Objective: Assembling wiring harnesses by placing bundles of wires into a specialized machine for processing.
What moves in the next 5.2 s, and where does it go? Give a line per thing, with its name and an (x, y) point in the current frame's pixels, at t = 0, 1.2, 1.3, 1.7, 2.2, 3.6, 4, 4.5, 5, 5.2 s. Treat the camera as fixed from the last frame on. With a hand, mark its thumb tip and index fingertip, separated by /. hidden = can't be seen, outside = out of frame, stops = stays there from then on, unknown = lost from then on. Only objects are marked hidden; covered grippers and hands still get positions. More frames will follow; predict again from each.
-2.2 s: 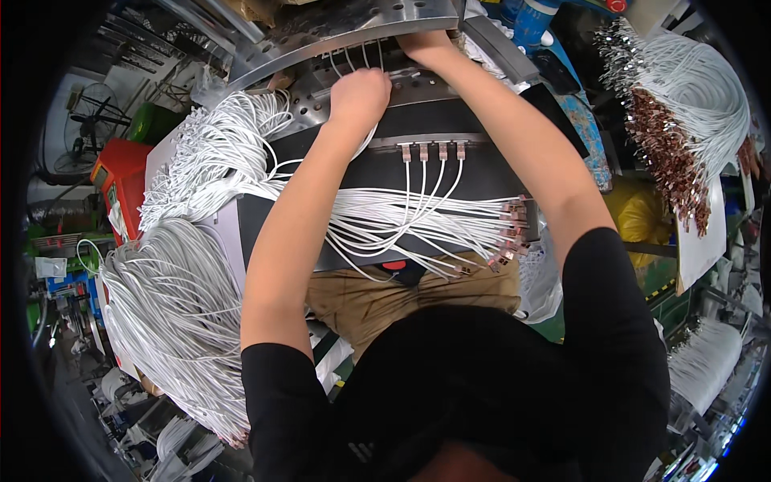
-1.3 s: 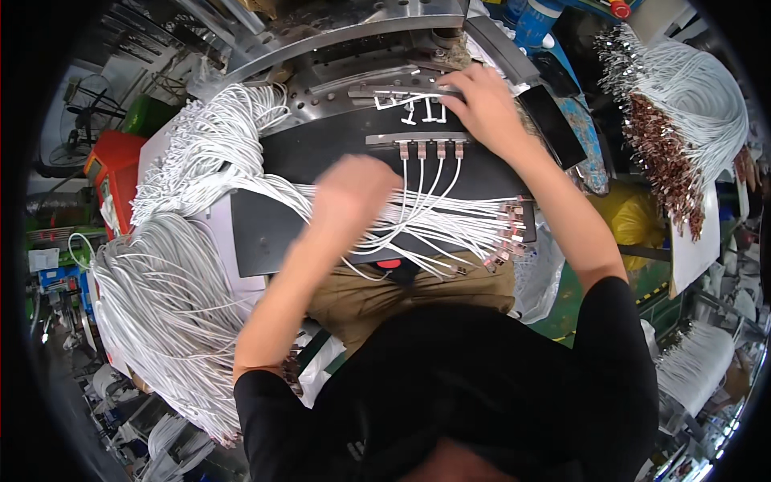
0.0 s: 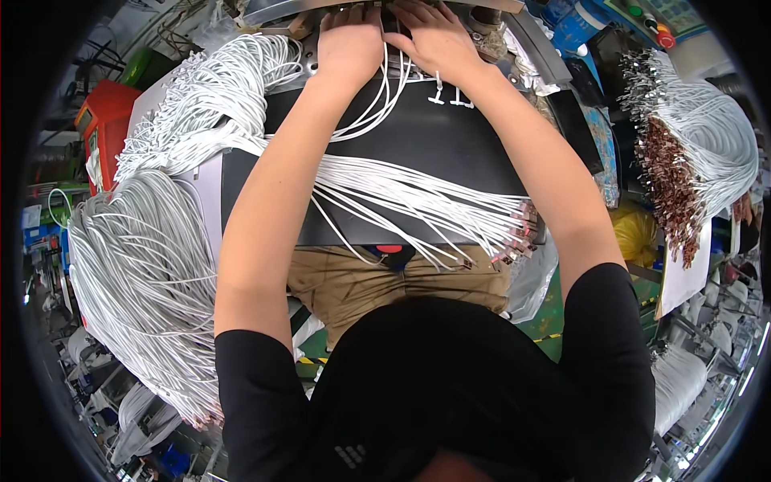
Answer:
bunch of four white cables: hidden hidden hidden hidden hidden (453, 167) (398, 129) (413, 121) (432, 178) (411, 182)
left hand: (375, 30)/(372, 3) (304, 254)/(315, 257) (318, 254)/(330, 257) (317, 241)/(335, 248) (317, 263)/(322, 261) (445, 164)/(440, 150) (342, 137)/(341, 136) (369, 121)/(361, 124) (448, 185)/(451, 205) (449, 162)/(455, 177)
right hand: (390, 31)/(399, 4) (496, 270)/(506, 254) (503, 276)/(508, 266) (509, 267)/(514, 265) (556, 220)/(548, 235) (478, 166)/(485, 124) (457, 149)/(447, 121) (482, 143)/(472, 124) (466, 155)/(463, 139) (439, 145)/(429, 124)

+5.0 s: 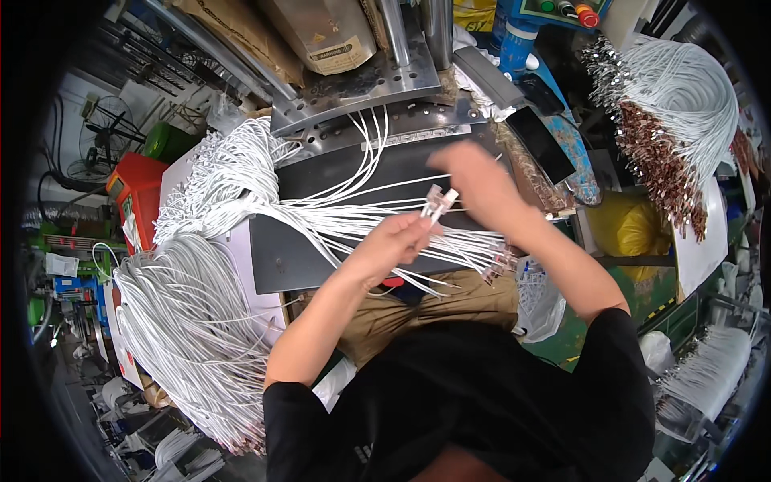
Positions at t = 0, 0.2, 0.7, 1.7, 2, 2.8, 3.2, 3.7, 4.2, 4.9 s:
metal connector holder bar: (417, 136) (417, 136) (408, 138) (419, 142) (414, 147) (426, 140) (424, 157) (428, 164) stops
bunch of four white cables: (371, 140) (371, 140) (371, 140) (371, 140) (371, 140) (371, 140) (371, 140) (366, 116) (359, 107) hidden
bunch of four white cables: (424, 217) (407, 224) (393, 182) (407, 194) (411, 194) (416, 189) (425, 201) stops
left hand: (430, 220)/(438, 236) (431, 200)/(441, 212) (399, 149)/(410, 152) (421, 171)/(425, 176) (421, 170)/(426, 177) (401, 164)/(407, 176) (414, 174)/(410, 187) (383, 105)/(370, 113) (375, 103)/(365, 110) (375, 195)/(376, 188)
right hand: (442, 192)/(437, 178) (417, 188)/(408, 172) (438, 145)/(432, 128) (434, 153)/(426, 145) (431, 160)/(425, 152) (440, 164)/(439, 151) (440, 172)/(444, 160) (410, 88)/(407, 81) (383, 50)/(382, 38) (428, 117)/(428, 98)

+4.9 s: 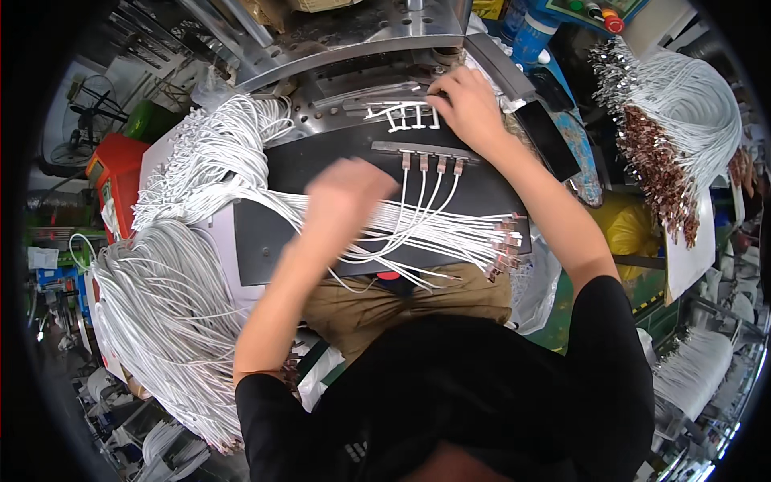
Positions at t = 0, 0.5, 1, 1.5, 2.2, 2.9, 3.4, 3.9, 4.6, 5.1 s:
metal connector holder bar: (388, 95) (418, 105) stops
metal connector holder bar: (425, 149) (392, 118) hidden hidden hidden hidden hidden hidden hidden hidden
bunch of four white cables: (428, 193) (398, 159) (365, 86) (360, 123) (364, 115) stops
large bundle of white cables with copper plugs: (416, 227) (416, 227) (416, 227) (416, 227) (416, 227) (416, 227) (416, 227) (416, 227) (419, 187) (428, 191)
white plastic molding runner: (407, 113) (433, 114) (433, 114) (433, 114) (433, 114) (433, 114) (433, 114) (433, 114) (530, 275) hidden
left hand: (371, 183)/(373, 176) (420, 203)/(411, 202) (377, 85)/(370, 87) (347, 76)/(343, 56) (346, 242)/(360, 253) (321, 270)/(340, 271) (318, 278)/(335, 279) (374, 243)/(370, 199) (296, 194)/(299, 184) (418, 190)/(404, 189)
right hand: (430, 101)/(431, 81) (437, 116)/(435, 108) (392, 22)/(391, 17) (354, 82)/(362, 55) (560, 140)/(554, 137) (515, 253)/(517, 236) (520, 265)/(516, 258) (463, 170)/(455, 151) (538, 261)/(535, 261) (491, 194)/(497, 158)

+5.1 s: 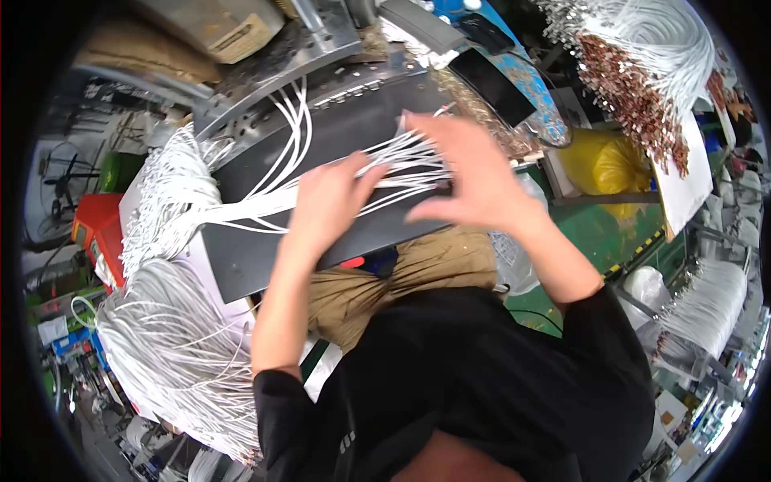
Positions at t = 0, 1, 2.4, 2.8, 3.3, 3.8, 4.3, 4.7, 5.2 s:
metal connector holder bar: (359, 92) (359, 92) (350, 93) (354, 107) (355, 107) (355, 104) (357, 115) (362, 120) (362, 120)
bunch of four white cables: (295, 118) (295, 118) (295, 118) (295, 118) (295, 118) (295, 118) (295, 118) (295, 118) (293, 82)
bunch of four white cables: hidden (362, 234) (347, 156) (352, 161) (356, 155) (356, 153) (363, 164) (370, 164) (370, 164)
large bundle of white cables with copper plugs: (385, 166) (370, 169) stops
left hand: (365, 169)/(353, 171) (369, 199)/(376, 217) (365, 126)/(365, 133) (370, 135)/(368, 140) (358, 125)/(364, 134) (346, 139)/(344, 153) (351, 141)/(339, 155) (331, 114)/(315, 124) (316, 76)/(310, 89)
right hand: (439, 157)/(435, 117) (374, 152)/(369, 147) (380, 103)/(371, 95) (371, 122)/(369, 109) (375, 125)/(373, 113) (375, 124)/(374, 114) (383, 136)/(378, 115) (372, 102)/(370, 85) (325, 24)/(322, 15)

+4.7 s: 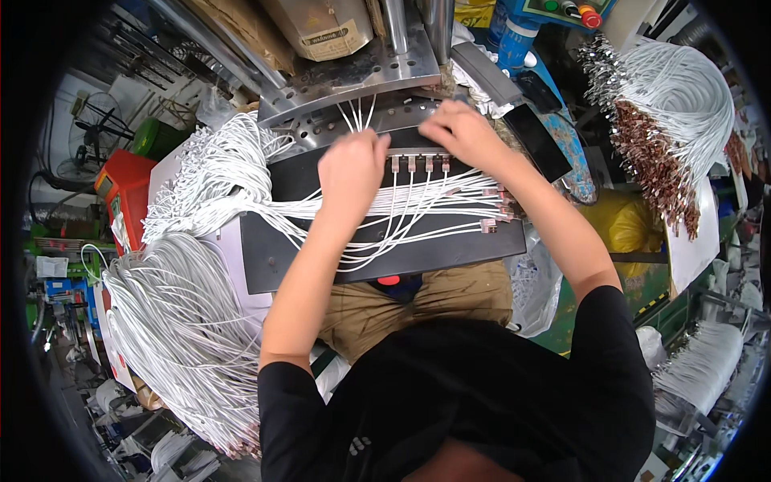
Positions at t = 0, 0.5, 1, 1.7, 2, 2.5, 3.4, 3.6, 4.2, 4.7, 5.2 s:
metal connector holder bar: (416, 151) (416, 151) (416, 151) (412, 152) (369, 110) hidden hidden hidden hidden hidden hidden
bunch of four white cables: (358, 118) (349, 102) (361, 105) hidden hidden hidden hidden hidden hidden hidden hidden
bunch of four white cables: (417, 194) (417, 194) (417, 194) (418, 187) (373, 151) (362, 105) (367, 110) (356, 127) stops
left hand: (389, 141)/(372, 146) (376, 101)/(367, 113) (373, 119)/(363, 119) (419, 219)/(420, 205) (402, 189)/(391, 189) (369, 95)/(363, 95) (349, 98)/(339, 80) (367, 225)/(374, 235) (331, 277)/(349, 279) (332, 288)/(347, 291) (422, 305)/(408, 284)
right hand: (427, 137)/(426, 122) (392, 54)/(390, 45) (388, 56)/(388, 48) (453, 147)/(446, 132) (411, 106)/(408, 93) (380, 42)/(384, 36) (377, 92)/(380, 71) (521, 131)/(516, 126) (504, 253)/(506, 238) (515, 264)/(513, 255) (441, 261)/(431, 262)

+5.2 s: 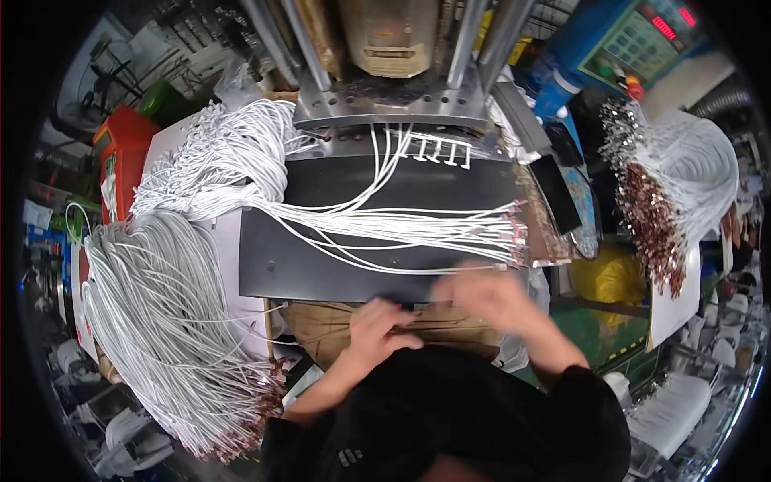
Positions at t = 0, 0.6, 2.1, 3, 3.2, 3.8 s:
bunch of four white cables: hidden hidden (380, 185) (371, 214) (366, 196) (398, 208)
large bundle of white cables with copper plugs: (404, 228) (409, 222) (450, 260) stops
white plastic molding runner: (436, 147) (547, 334) hidden hidden hidden hidden
left hand: (422, 332)/(411, 311) (297, 212)/(307, 193) (323, 178)/(314, 193) (385, 182)/(392, 180) (383, 165)/(392, 160) (413, 181)/(419, 183)
right hand: (454, 295)/(442, 294) (542, 297)/(535, 315) (431, 196)/(437, 183) (413, 202)/(426, 183) (410, 244)/(418, 235) (465, 164)/(457, 142)

